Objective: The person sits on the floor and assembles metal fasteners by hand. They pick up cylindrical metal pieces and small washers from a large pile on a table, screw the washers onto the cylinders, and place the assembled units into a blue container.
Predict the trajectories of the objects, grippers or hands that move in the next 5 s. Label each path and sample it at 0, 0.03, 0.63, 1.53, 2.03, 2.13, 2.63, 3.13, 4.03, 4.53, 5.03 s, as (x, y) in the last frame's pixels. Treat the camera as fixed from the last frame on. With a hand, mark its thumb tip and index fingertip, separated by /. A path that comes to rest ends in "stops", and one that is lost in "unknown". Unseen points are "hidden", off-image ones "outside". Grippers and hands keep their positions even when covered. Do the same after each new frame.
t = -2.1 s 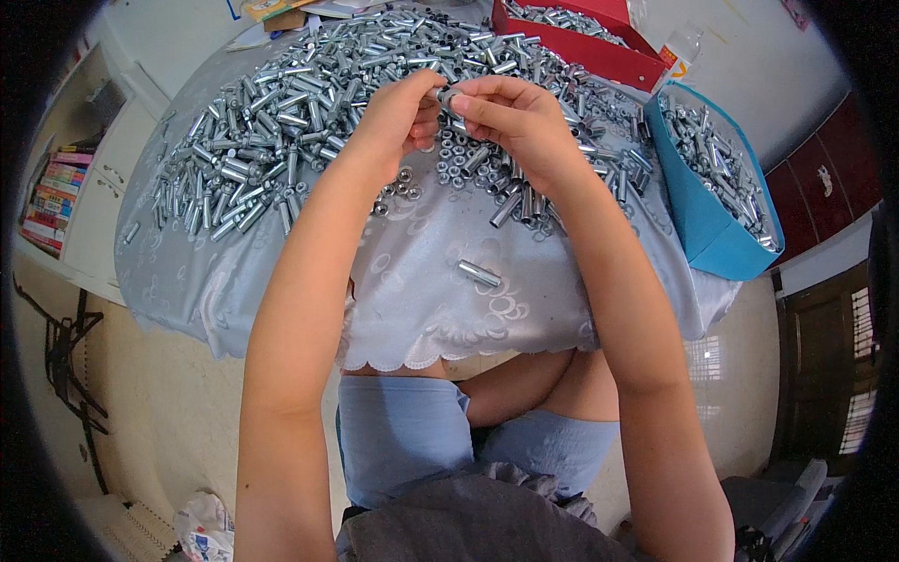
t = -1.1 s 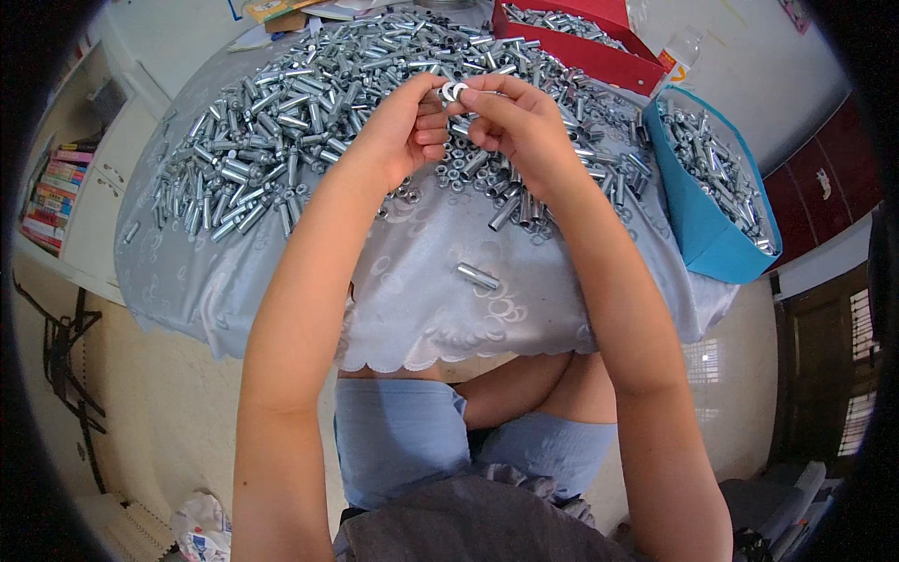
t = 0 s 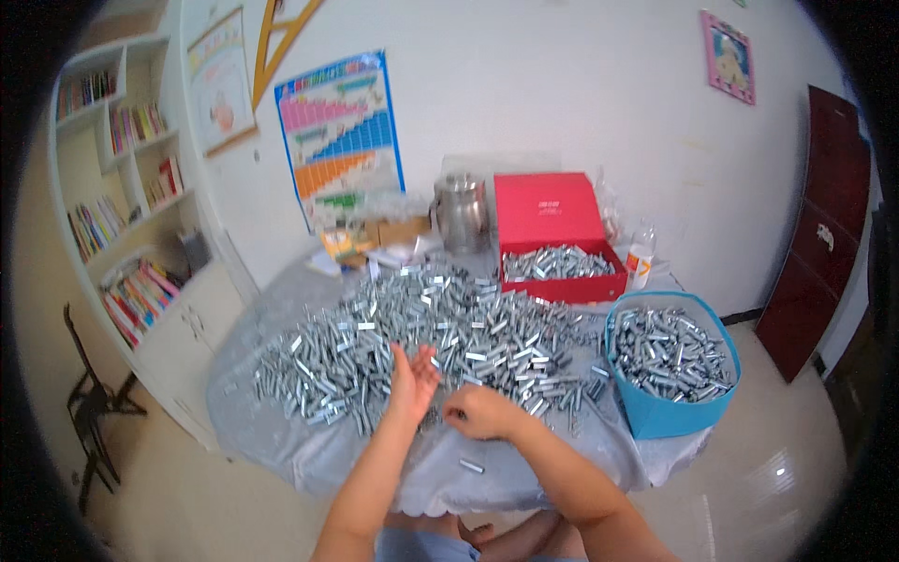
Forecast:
sleeved anchor bolt: hidden hidden hidden (437, 363) (439, 363) (441, 363) (416, 358) (391, 348) (378, 345) (358, 339) (302, 333)
left hand: (389, 345)/(421, 350) (390, 348)/(422, 353) (385, 373)/(396, 376) (432, 355)/(436, 360) (436, 350)/(441, 356) (439, 351)/(442, 358) (414, 342)/(418, 350) (390, 332)/(395, 340) (377, 329)/(380, 338) (355, 326)/(360, 332) (297, 322)/(296, 333)
right hand: (453, 419)/(450, 415) (452, 420)/(449, 416) (452, 424)/(448, 419) (534, 341)/(535, 333) (602, 398)/(607, 373) (602, 404)/(609, 380) (567, 432)/(576, 407) (496, 439)/(510, 385) (498, 396)/(499, 392) (491, 394)/(494, 388) (476, 397)/(477, 392)

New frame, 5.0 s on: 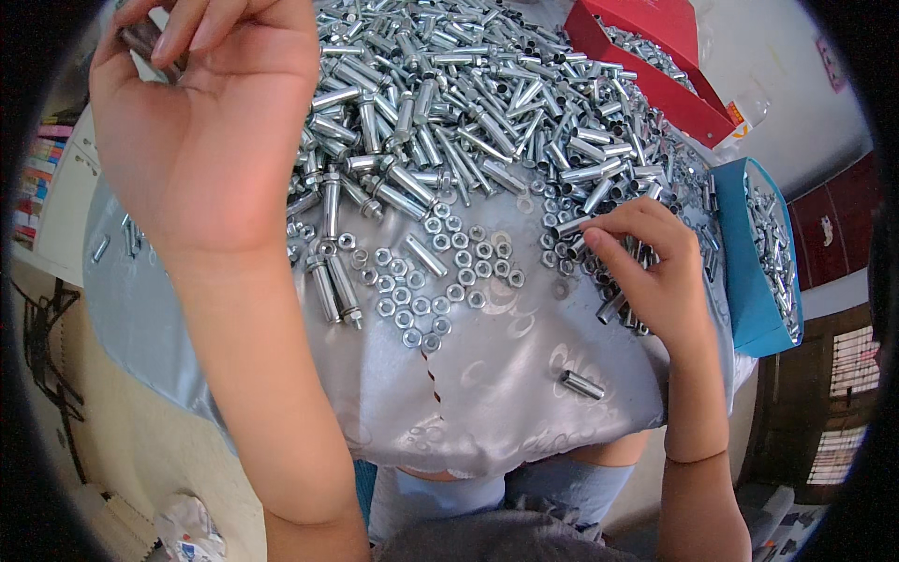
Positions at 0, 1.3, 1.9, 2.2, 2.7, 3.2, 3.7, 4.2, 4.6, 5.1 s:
sleeved anchor bolt: (148, 42) (239, 33) (335, 28) (432, 77) (552, 187) (595, 234) (600, 244) (580, 221) (589, 228) (552, 180)
flat metal washer: hidden hidden hidden hidden (563, 170) (602, 235) (608, 248) (594, 221) (582, 199) (565, 171)
thin spring washer: hidden hidden (539, 296) (554, 323) (570, 309) (619, 271) (624, 252) (625, 241) (603, 210) (568, 167)
left hand: (138, 6)/(126, 46) (211, 14)/outside outside/(341, 10) (432, 27)/(467, 36) (552, 137)/(594, 161) (613, 200)/(606, 236) (622, 206)/(611, 246) (642, 201)/(629, 238) (651, 217)/(632, 240) (557, 138)/(587, 176)
right hand: (600, 239)/(600, 228) (391, 249)/(419, 243) (553, 303)/(557, 294) (571, 329)/(577, 315) (590, 312)/(595, 299) (634, 283)/(624, 276) (636, 260)/(628, 261) (634, 259)/(642, 243) (629, 241)/(642, 220) (588, 286)/(587, 269)

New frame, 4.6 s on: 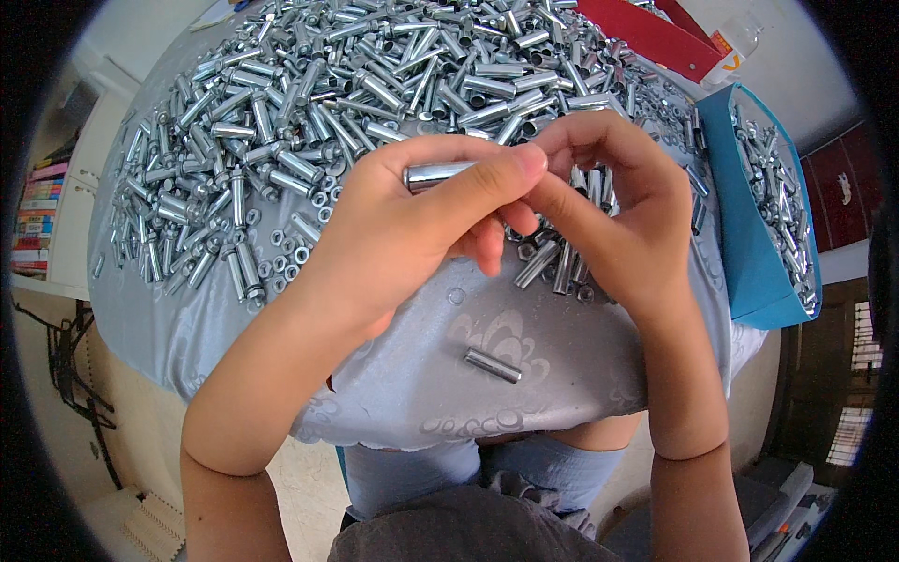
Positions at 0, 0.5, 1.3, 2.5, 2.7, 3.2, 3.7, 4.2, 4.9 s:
sleeved anchor bolt: (447, 174) (391, 128) (435, 157) (483, 181) (480, 181) (484, 182) (480, 181) (483, 183) hidden
flat metal washer: (431, 141) (405, 114) (452, 149) (510, 178) (508, 178) (513, 182) (507, 181) (505, 183) hidden
thin spring washer: (467, 149) (409, 109) (457, 147) (505, 173) (516, 179) (521, 183) (512, 181) (510, 183) hidden
hex nut: hidden (466, 223) (522, 158) (525, 179) (526, 180) (532, 184) (521, 182) (518, 184) hidden
left hand: (526, 144)/(531, 181) (400, 81)/(423, 113) (458, 107)/(464, 166) (466, 112)/(462, 222) (470, 113)/(448, 212) (480, 122)/(444, 206) (478, 117)/(445, 203) (485, 122)/(447, 205) (243, 21)/(362, 21)
right hand: (527, 183)/(543, 154) (499, 245)/(493, 224) (523, 188)/(531, 146) (546, 182)/(540, 195) (529, 220)/(537, 149) (532, 214)/(541, 164) (533, 214)/(538, 145) (528, 213)/(544, 163) (626, 111)/(598, 159)

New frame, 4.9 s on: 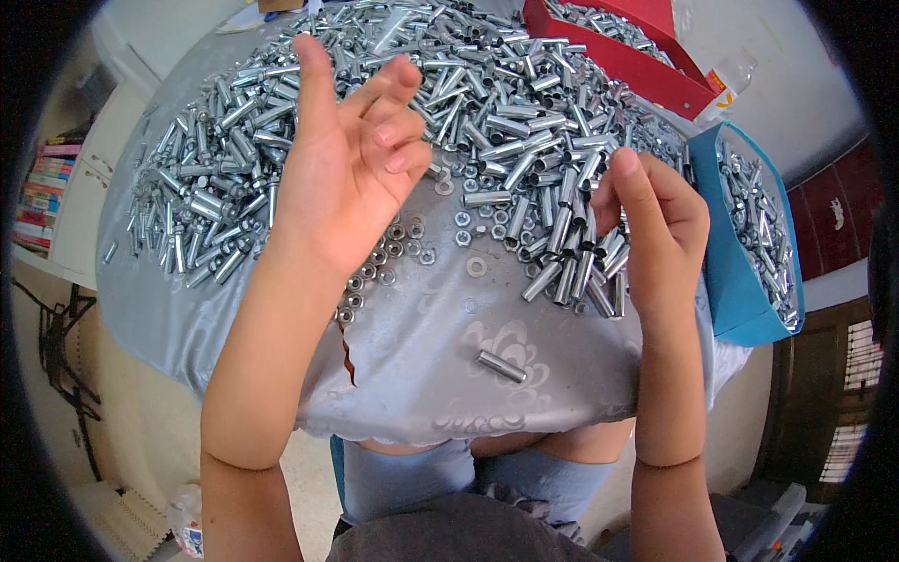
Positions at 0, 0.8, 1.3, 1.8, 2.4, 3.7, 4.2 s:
metal sleeve tube: (501, 365) (501, 365) (489, 338) (507, 228) (534, 208) hidden hidden
threaded steel bolt: hidden hidden hidden (388, 135) (483, 187) hidden (490, 136)
left hand: (308, 44)/(409, 62) (428, 169)/(441, 159) (371, 129)/(390, 112) (377, 137)/(389, 110) (484, 124)/(480, 121) (533, 173)/(521, 197) (478, 127)/(495, 152)
right hand: (618, 157)/(595, 194) (499, 377)/(529, 339) (488, 347)/(496, 326) (512, 249)/(512, 222) (538, 200)/(531, 165) (523, 240)/(552, 158) (499, 273)/(495, 256)

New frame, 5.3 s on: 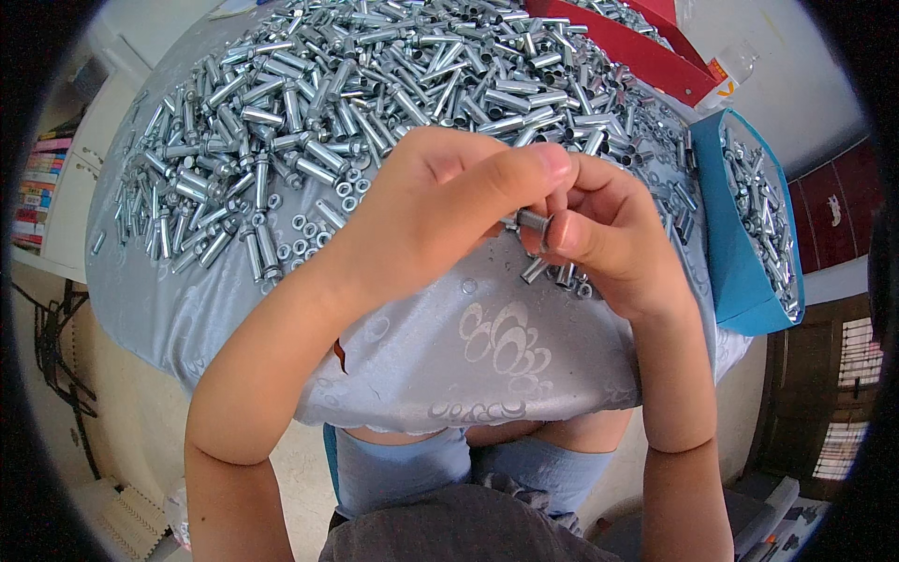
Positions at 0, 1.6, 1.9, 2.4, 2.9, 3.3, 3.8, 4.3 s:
threaded steel bolt: (539, 225) hidden hidden (530, 130) hidden hidden hidden (546, 166)
thin spring washer: (469, 287) (549, 175) (558, 168) hidden hidden hidden hidden hidden
hex nut: hidden hidden hidden hidden (497, 204) (497, 204) (496, 188) (555, 164)
left hand: (554, 160)/(534, 224) (531, 138)/(524, 169) (546, 163)/(531, 205) (512, 115)/(510, 151) (505, 115)/(504, 149) (504, 115)/(503, 148) (513, 120)/(512, 150) (535, 161)/(529, 202)
right hand: (541, 227)/(550, 215) (557, 184)/(558, 168) (563, 175)/(555, 161) (547, 175)/(546, 154) (516, 210)/(520, 192) (511, 217)/(517, 191) (517, 198)/(513, 180) (568, 151)/(545, 155)

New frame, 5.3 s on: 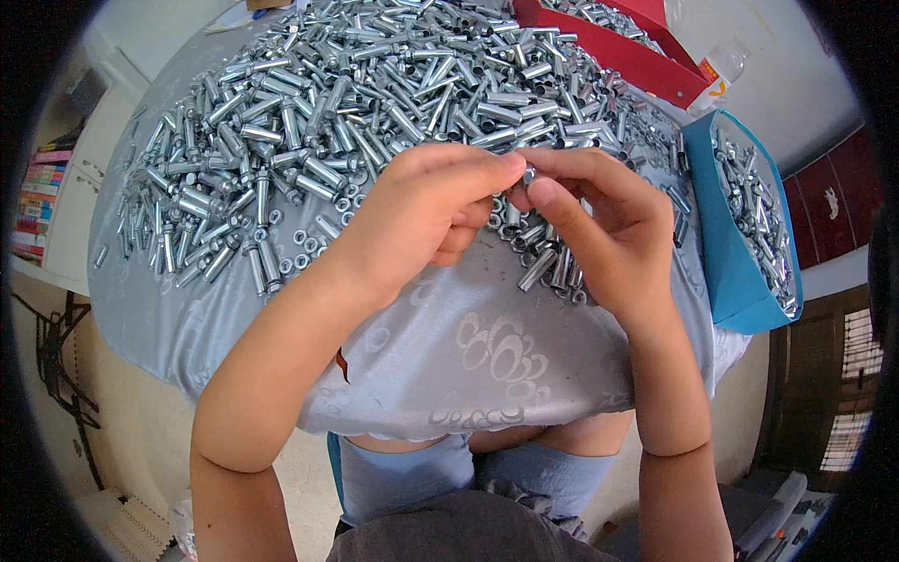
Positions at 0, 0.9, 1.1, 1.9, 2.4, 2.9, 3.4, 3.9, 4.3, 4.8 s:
threaded steel bolt: (525, 176) (506, 189) (508, 191) (508, 197) hidden hidden hidden hidden hidden hidden
hex nut: (532, 178) (514, 190) (515, 193) (514, 197) hidden hidden hidden hidden hidden hidden
metal sleeve tube: hidden hidden hidden hidden (409, 157) (409, 157) (418, 163) (418, 163) (418, 163) (505, 168)
left hand: (512, 155)/(497, 198) (487, 143)/(489, 159) (489, 151)/(487, 168) (493, 156)/(488, 179) (521, 221)/(509, 241) (396, 67)/(384, 49) (399, 161)/(416, 146) (397, 171)/(417, 152) (393, 163)/(409, 146) (481, 191)/(497, 155)
right hand: (538, 194)/(528, 160) (515, 217)/(522, 175) (522, 224)/(527, 194) (518, 228)/(530, 197) (580, 157)/(561, 194) (596, 139)/(570, 183) (596, 132)/(576, 172) (590, 134)/(574, 172) (582, 140)/(568, 176) (512, 207)/(519, 174)

